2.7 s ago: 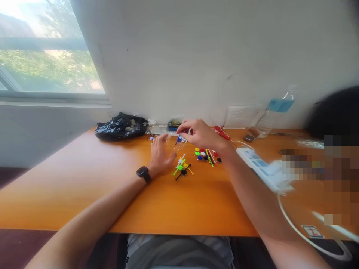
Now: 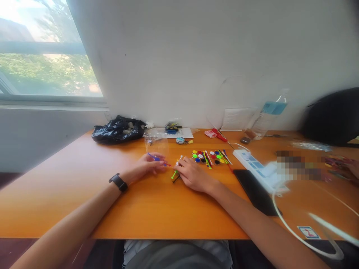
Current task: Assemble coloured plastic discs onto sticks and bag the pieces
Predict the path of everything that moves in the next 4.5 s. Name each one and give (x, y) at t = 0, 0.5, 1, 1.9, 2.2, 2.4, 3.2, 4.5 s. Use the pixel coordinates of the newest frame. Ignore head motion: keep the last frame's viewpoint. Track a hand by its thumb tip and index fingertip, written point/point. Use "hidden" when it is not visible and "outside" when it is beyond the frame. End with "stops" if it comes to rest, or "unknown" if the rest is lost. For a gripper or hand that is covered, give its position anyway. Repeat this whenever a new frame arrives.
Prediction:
clear plastic bag: (158, 150) (158, 150) (158, 151) (159, 152) (163, 156) (169, 164) (172, 173) (150, 146)
blue disc on stick: (156, 158) (156, 158) (156, 158) (156, 159) (158, 162) (160, 172) (162, 182) (150, 154)
green disc on stick: (175, 175) (172, 173) (176, 168) (183, 158) (189, 149) (194, 145) (182, 158) (154, 152)
white disc on stick: (179, 161) (179, 161) (179, 161) (179, 161) (179, 161) (179, 161) (179, 161) (167, 178)
left hand: (164, 162)/(164, 158) (164, 160)/(164, 159) (164, 161)/(165, 160) (165, 161)/(164, 159) (165, 165)/(167, 162) (166, 171)/(170, 169) (169, 181)/(177, 174) (160, 158)/(160, 151)
right hand: (180, 171)/(176, 174) (179, 172)/(176, 173) (177, 168)/(173, 169) (189, 150)/(190, 150) (198, 143)/(201, 142) (202, 142)/(205, 141) (190, 149)/(192, 149) (170, 185)/(163, 179)

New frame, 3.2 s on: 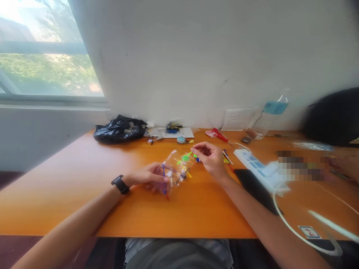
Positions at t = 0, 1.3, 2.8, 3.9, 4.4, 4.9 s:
clear plastic bag: (174, 173) (152, 146) (170, 152) (176, 163) (175, 162) (158, 147)
blue disc on stick: (164, 182) (152, 154) (162, 159) (166, 167) (166, 167) (157, 156)
green disc on stick: (185, 158) (158, 152) (166, 159) (170, 169) (171, 168) (165, 156)
white disc on stick: (169, 174) (168, 178) (191, 147) (190, 152) (177, 163) (167, 153)
left hand: (172, 180)/(179, 174) (162, 158)/(162, 150) (169, 165)/(167, 159) (169, 174)/(173, 164) (170, 174)/(173, 164) (167, 165)/(166, 158)
right hand: (192, 149)/(194, 149) (172, 185)/(165, 178) (192, 151)/(191, 144) (199, 145)/(194, 144) (187, 156)/(185, 154) (199, 145)/(195, 140)

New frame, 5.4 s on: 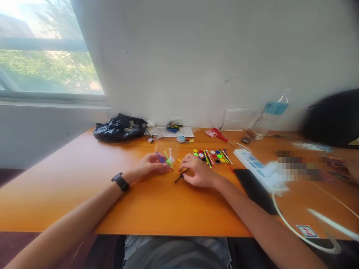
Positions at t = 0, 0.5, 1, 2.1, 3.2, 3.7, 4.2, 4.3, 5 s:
clear plastic bag: (163, 153) (170, 156) (171, 159) (176, 168) (177, 167) (177, 167) (163, 153) (170, 159) (176, 159)
blue disc on stick: (162, 159) (164, 164) (165, 166) (166, 175) (168, 173) (169, 173) (161, 160) (166, 165) (169, 167)
green disc on stick: (169, 161) (170, 167) (170, 169) (172, 181) (173, 179) (174, 179) (169, 162) (172, 169) (173, 172)
white disc on stick: (171, 159) (174, 164) (174, 167) (177, 179) (178, 178) (178, 178) (171, 159) (172, 164) (177, 169)
black disc on stick: (182, 175) (179, 175) (186, 161) (183, 161) (182, 164) (178, 167) (165, 156) (166, 161) (169, 163)
yellow disc on stick: (181, 163) (181, 163) (181, 163) (181, 163) (181, 163) (181, 163) (181, 163) (181, 163) (191, 149)
left hand: (168, 165)/(168, 161) (170, 170)/(171, 167) (171, 172)/(172, 170) (171, 184)/(173, 182) (172, 182)/(175, 178) (172, 181)/(177, 176) (169, 171)/(172, 158) (170, 171)/(172, 161) (172, 172)/(174, 168)
right hand: (184, 171)/(181, 172) (181, 175)/(178, 179) (186, 158)/(184, 156) (189, 151)/(186, 150) (188, 153)/(188, 153) (185, 157)/(187, 158) (190, 151)/(187, 144) (185, 162)/(184, 157) (196, 147)/(193, 148)

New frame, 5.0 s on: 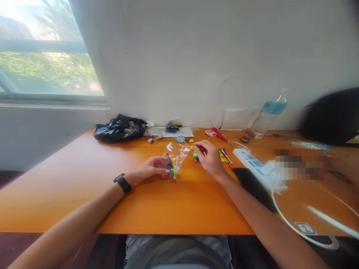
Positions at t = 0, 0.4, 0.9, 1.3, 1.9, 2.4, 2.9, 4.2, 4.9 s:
clear plastic bag: (176, 159) (177, 162) (179, 163) (179, 163) (177, 167) (170, 160) (179, 169) (176, 170) (183, 168)
blue disc on stick: (169, 167) (169, 167) (169, 168) (169, 169) (170, 172) (166, 162) (176, 173) hidden (182, 176)
green disc on stick: (173, 172) (172, 174) (171, 176) (172, 177) (172, 179) (166, 170) (182, 181) hidden (190, 179)
white disc on stick: (177, 169) (176, 172) (176, 174) (176, 175) (176, 178) hidden hidden hidden hidden
black disc on stick: (169, 162) (171, 164) (171, 166) (172, 168) (172, 171) (170, 161) (176, 170) hidden (179, 172)
yellow disc on stick: (191, 148) (194, 145) (195, 148) (187, 153) (177, 172) (175, 165) (181, 175) hidden (185, 170)
left hand: (172, 172)/(174, 167) (172, 172)/(173, 168) (171, 173)/(176, 167) (171, 174)/(177, 168) (171, 178)/(178, 169) (167, 164)/(171, 155) (172, 173)/(175, 167) (173, 167)/(173, 169) (175, 179)/(177, 176)
right hand: (195, 146)/(193, 147) (200, 144)/(198, 141) (199, 145)/(199, 145) (192, 148)/(189, 146) (184, 159)/(183, 158) (185, 161)/(186, 161) (185, 160)/(186, 162) (179, 165)/(180, 166) (187, 151)/(187, 154)

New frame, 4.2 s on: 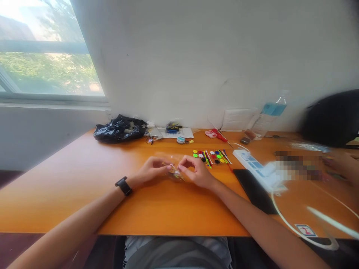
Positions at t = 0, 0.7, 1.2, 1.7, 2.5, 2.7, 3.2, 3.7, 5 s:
clear plastic bag: (176, 171) (183, 169) (184, 163) (181, 172) (185, 167) (186, 164) (185, 163) (186, 163) (182, 170)
blue disc on stick: hidden (181, 177) (181, 169) (177, 181) (182, 174) (182, 171) (181, 168) (183, 169) (180, 178)
green disc on stick: hidden (189, 180) (188, 173) (186, 184) (189, 177) (189, 174) (189, 172) (190, 173) (187, 182)
black disc on stick: hidden (179, 173) (180, 164) (180, 166) (179, 169) (180, 166) (181, 166) (182, 165) hidden
yellow disc on stick: hidden (184, 172) (185, 164) (181, 175) (186, 169) (186, 166) (186, 165) (186, 165) (180, 170)
left hand: (173, 169)/(173, 170) (175, 180)/(177, 177) (175, 170)/(169, 182) (176, 174)/(173, 170) (176, 179)/(174, 175) (174, 178)/(172, 172) (175, 171)/(176, 172) (175, 172)/(174, 175) (177, 185)/(181, 181)
right hand: (178, 166)/(179, 167) (187, 152)/(187, 156) (195, 146)/(195, 149) (184, 154)/(185, 158) (190, 150)/(191, 153) (192, 148)/(192, 151) (191, 148)/(191, 153) (195, 146)/(195, 149) (187, 151)/(188, 155)

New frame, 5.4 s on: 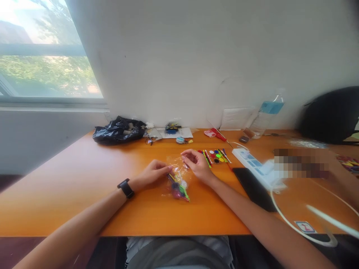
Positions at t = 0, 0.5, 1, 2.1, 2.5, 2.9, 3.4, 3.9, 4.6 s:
clear plastic bag: (177, 182) (175, 182) (172, 180) (174, 188) (175, 182) (173, 182) (172, 181) (173, 186) (175, 176)
blue disc on stick: (176, 187) (172, 189) hidden (172, 194) (173, 188) hidden hidden hidden hidden
green disc on stick: (182, 189) (179, 193) (178, 190) (179, 197) (180, 190) (179, 191) (178, 189) (179, 193) (180, 181)
white disc on stick: (184, 185) (181, 187) (179, 185) (180, 192) (182, 185) (180, 185) (179, 183) (180, 187) hidden
black disc on stick: hidden (169, 186) (168, 184) (170, 192) (170, 190) (170, 188) (169, 185) (170, 189) (171, 176)
yellow disc on stick: (176, 179) (174, 181) (172, 179) (172, 185) (172, 181) (172, 180) (171, 179) (172, 182) (175, 173)
left hand: (175, 167)/(173, 177) (169, 161)/(169, 159) (164, 157)/(167, 158) (172, 164)/(171, 171) (170, 161)/(170, 166) (170, 164)/(171, 162) (170, 164)/(170, 161) (174, 168)/(172, 168) (169, 164)/(170, 165)
right hand: (182, 157)/(182, 157) (181, 159)/(181, 158) (185, 160)/(181, 161) (177, 165)/(178, 168) (181, 160)/(182, 161) (179, 165)/(175, 162) (183, 164)/(176, 162) (175, 166)/(176, 168) (184, 163)/(180, 165)

